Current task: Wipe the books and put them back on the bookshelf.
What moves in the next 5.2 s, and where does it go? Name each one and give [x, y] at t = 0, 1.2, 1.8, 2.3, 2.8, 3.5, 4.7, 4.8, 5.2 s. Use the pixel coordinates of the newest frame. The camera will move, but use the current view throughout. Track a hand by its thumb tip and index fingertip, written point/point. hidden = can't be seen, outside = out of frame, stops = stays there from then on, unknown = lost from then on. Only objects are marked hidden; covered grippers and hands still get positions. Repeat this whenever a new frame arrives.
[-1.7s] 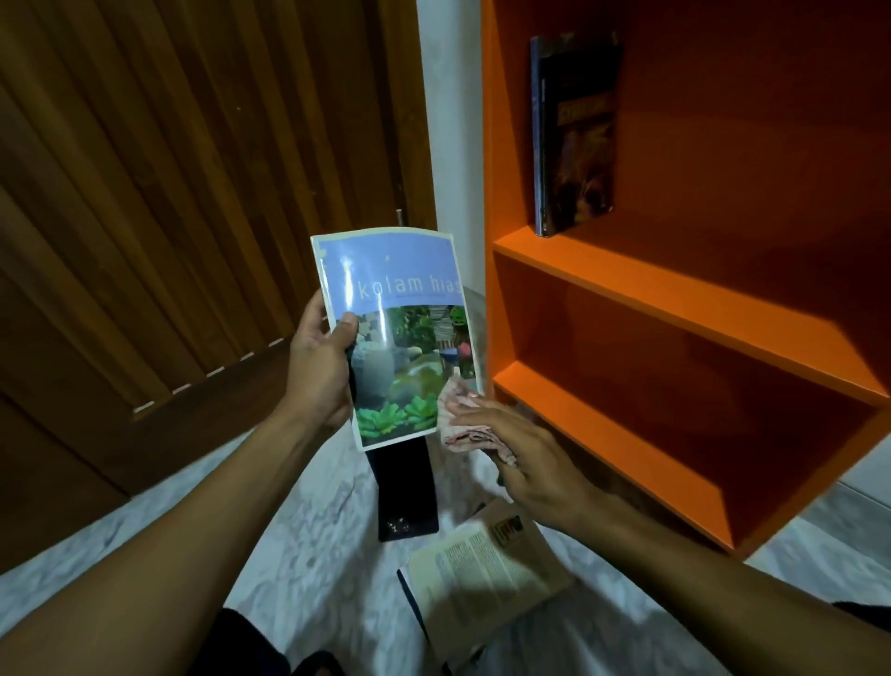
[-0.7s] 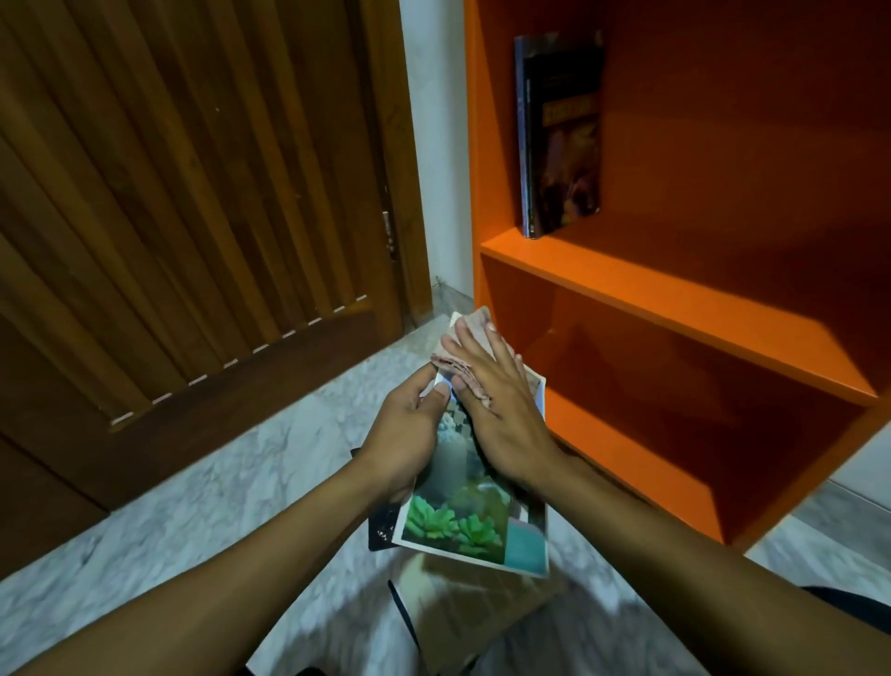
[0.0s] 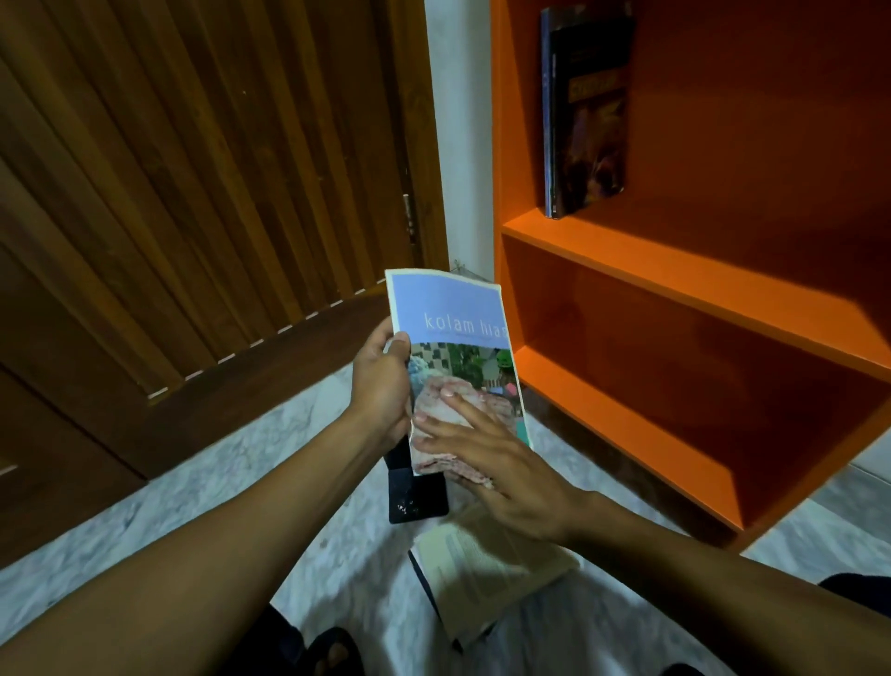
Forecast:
blue and green 'kolam hias' book: [457, 365] [492, 324] [548, 120] [631, 94] [613, 100] [596, 126] stops
white and pink checked cloth: [457, 418] [595, 403] [635, 265] [663, 232] [646, 254] [583, 330] [526, 432] [526, 431] [543, 433]
cream 'Kompilasi Hukum Telematika' book: [490, 569] [490, 569] [490, 569] [490, 569] [490, 569] [490, 569] [503, 550] [504, 552] [498, 543]
left hand: [404, 337]/[420, 316] [421, 356]/[434, 321] [487, 209]/[498, 181] [567, 171]/[570, 169] [561, 175]/[555, 173] [524, 239]/[523, 245] [484, 572]/[442, 531] [483, 567]/[450, 544] [474, 529]/[463, 528]
right hand: [448, 463]/[418, 434] [543, 336]/[529, 326] [641, 203]/[648, 198] [662, 169]/[669, 167] [643, 199]/[649, 197] [568, 290]/[573, 282] [498, 399]/[503, 388] [498, 399]/[501, 386] [520, 402]/[520, 391]

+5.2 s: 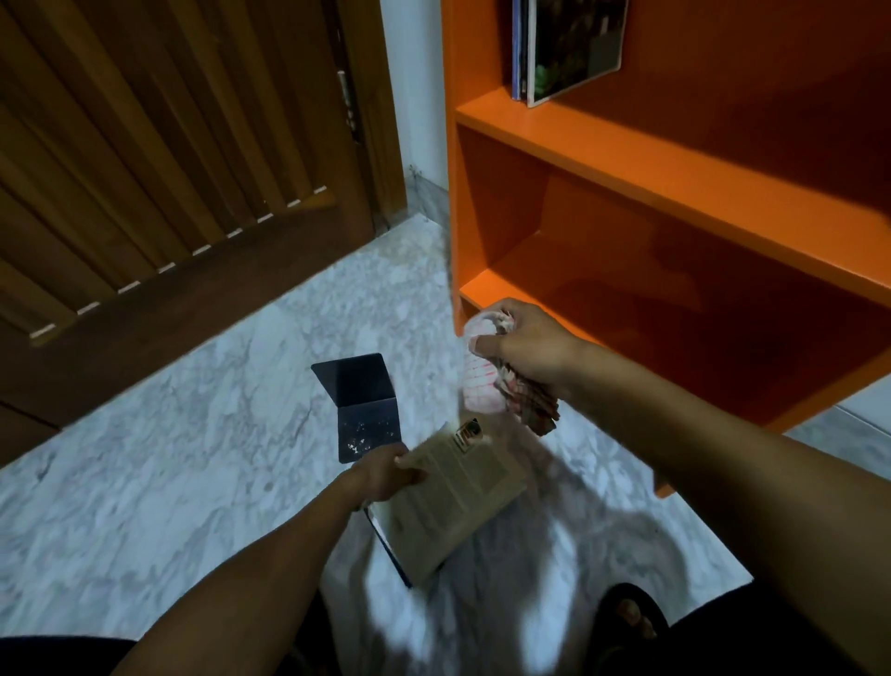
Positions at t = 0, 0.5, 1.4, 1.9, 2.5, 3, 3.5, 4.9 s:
white and pink checked cloth: [498, 376] [526, 362] [516, 391] [587, 164] [411, 367] [496, 215] [385, 304] [458, 336]
cream 'Kompilasi Hukum Telematika' book: [445, 495] [399, 306] [383, 305] [406, 345] [325, 293] [370, 365] [352, 329] [360, 311]
left hand: [424, 473]/[414, 471] [353, 309]/[365, 303] [351, 287]/[351, 262] [360, 296]/[369, 288] [278, 256]/[300, 267] [327, 292]/[342, 313] [324, 278]/[346, 294] [381, 258]/[298, 211]
right hand: [472, 342]/[473, 327] [545, 331]/[515, 308] [457, 256]/[414, 271] [606, 141]/[617, 101] [425, 383]/[394, 336] [516, 192]/[500, 161] [356, 342]/[338, 275] [400, 346]/[407, 314]

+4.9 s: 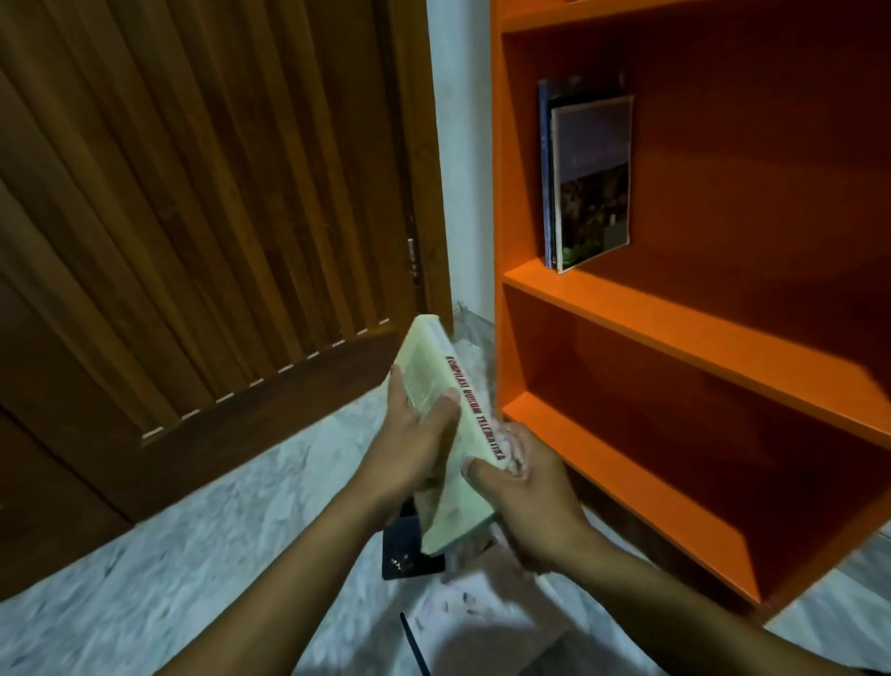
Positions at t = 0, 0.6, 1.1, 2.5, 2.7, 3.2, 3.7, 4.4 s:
white and pink checked cloth: [511, 453] [528, 458] [508, 386] [475, 408] [435, 458] [471, 510] [533, 537] [582, 308]
cream 'Kompilasi Hukum Telematika' book: [448, 432] [433, 438] [489, 504] [485, 498] [437, 465] [376, 422] [440, 446] [498, 225]
left hand: [454, 390]/[394, 353] [401, 402]/[351, 360] [452, 437]/[435, 371] [434, 423]/[420, 384] [393, 421]/[377, 389] [306, 396]/[279, 367] [379, 386]/[366, 341] [480, 298]/[470, 269]
right hand: [465, 459]/[470, 433] [513, 423]/[504, 430] [499, 396]/[492, 344] [446, 428]/[440, 386] [422, 493]/[404, 440] [476, 442]/[459, 470] [474, 472]/[463, 449] [563, 237]/[583, 219]

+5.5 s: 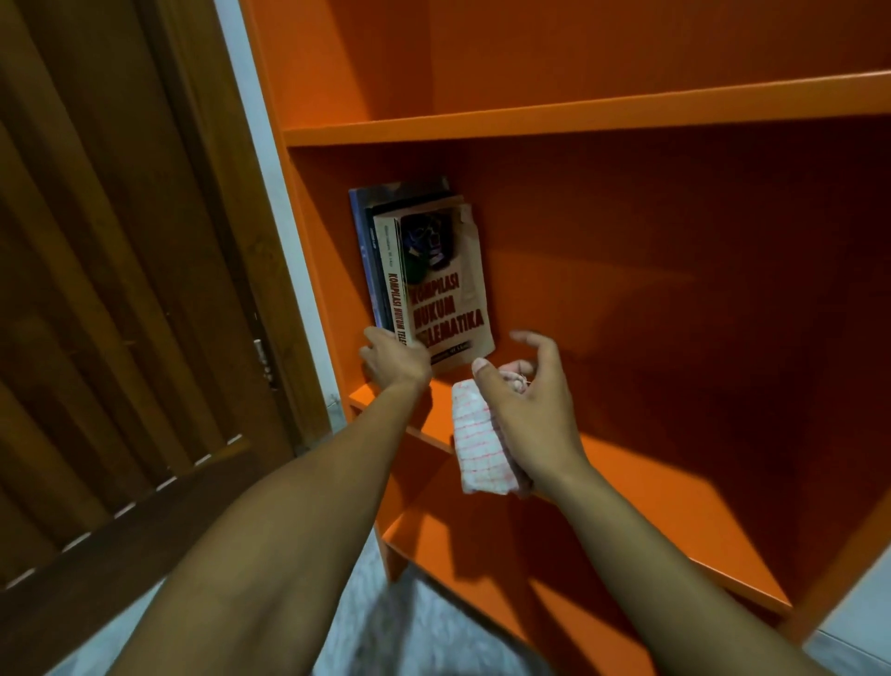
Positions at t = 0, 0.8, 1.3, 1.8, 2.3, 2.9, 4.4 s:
white and pink checked cloth: [486, 436] [410, 638] outside [379, 667] [420, 630] [414, 616] outside
left hand: [410, 343]/[389, 338] [317, 562]/[318, 547] outside outside outside outside/[185, 655] outside/[167, 669]
right hand: [478, 358]/[506, 332] [420, 597]/[402, 573] [368, 656]/[354, 628] [388, 636]/[374, 625] [428, 599]/[425, 593] [389, 610]/[376, 587] [394, 607]/[363, 608]

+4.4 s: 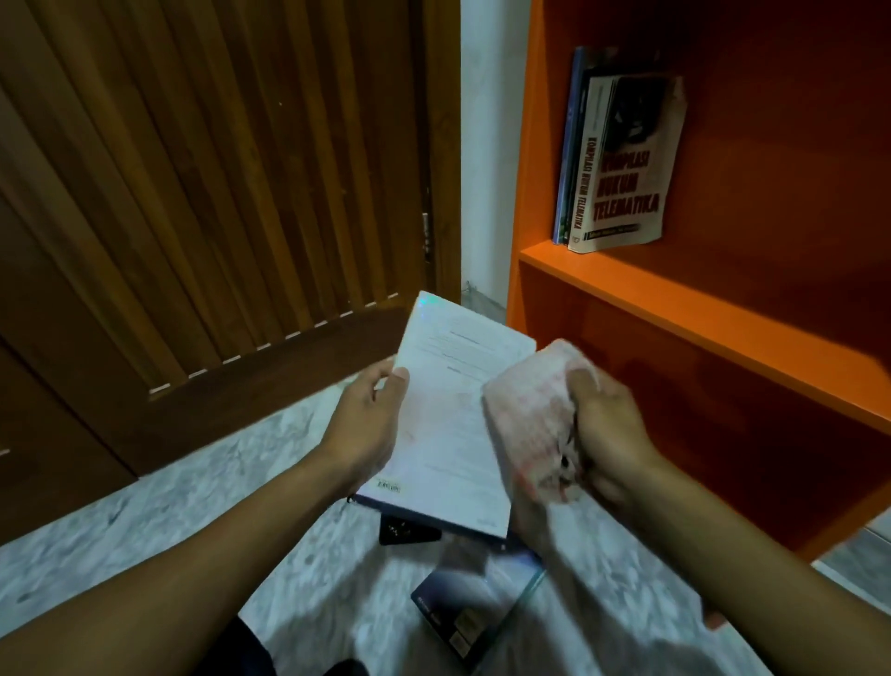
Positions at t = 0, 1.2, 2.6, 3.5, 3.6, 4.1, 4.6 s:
white and pink checked cloth: [537, 418] [468, 522] [492, 454] [530, 386] [507, 410] [499, 482] [569, 382]
white 'Allah Mengajariku' book: [448, 415] [416, 374] [456, 400] [493, 445] [468, 427] [402, 394] [505, 488]
left hand: [407, 361]/[418, 363] [359, 349]/[373, 346] [424, 380]/[420, 366] [426, 374]/[440, 375] [408, 366]/[423, 365] [344, 342]/[356, 344] [481, 396]/[493, 408]
right hand: [573, 363]/[545, 364] [478, 485]/[478, 499] [479, 463]/[473, 438] [522, 412]/[500, 386] [504, 435]/[484, 409] [511, 427]/[493, 444] [544, 366]/[537, 334]

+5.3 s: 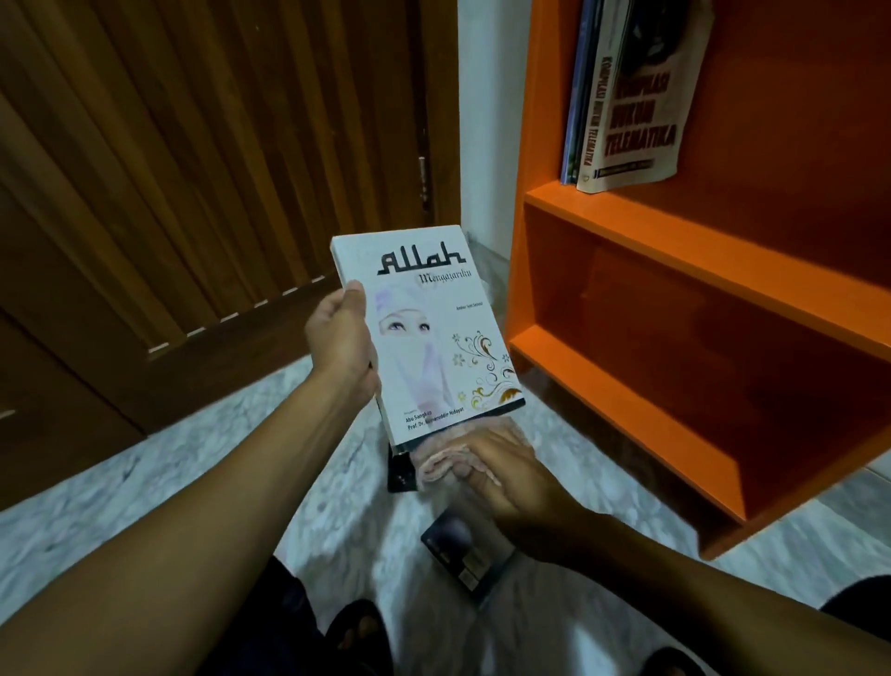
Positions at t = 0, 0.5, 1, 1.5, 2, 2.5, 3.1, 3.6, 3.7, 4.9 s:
white and pink checked cloth: [459, 449] [550, 441] [623, 273] [711, 188] [739, 201] [711, 218] [609, 320] [560, 408] [557, 410] [563, 426]
white 'Allah Mengajariku' book: [425, 332] [474, 334] [555, 126] [720, 32] [703, 44] [636, 190] stops
dark blue-purple book: [471, 548] [471, 548] [471, 548] [471, 548] [471, 548] [471, 548] [471, 548] [494, 517] [497, 519] [504, 526]
left hand: [360, 285]/[370, 290] [403, 272]/[418, 272] [467, 250]/[466, 232] [608, 158]/[600, 147] [609, 150]/[604, 140] [596, 175]/[575, 162] [527, 289]/[525, 286] [467, 518]/[450, 505] [472, 529]/[452, 516] [478, 536]/[471, 519]
right hand: [457, 458]/[438, 453] [510, 384]/[502, 361] [594, 212]/[590, 204] [721, 100]/[753, 73] [746, 130]/[771, 116] [713, 145]/[735, 130] [593, 259]/[600, 260] [537, 361]/[541, 357] [533, 360]/[537, 357] [533, 375]/[536, 370]

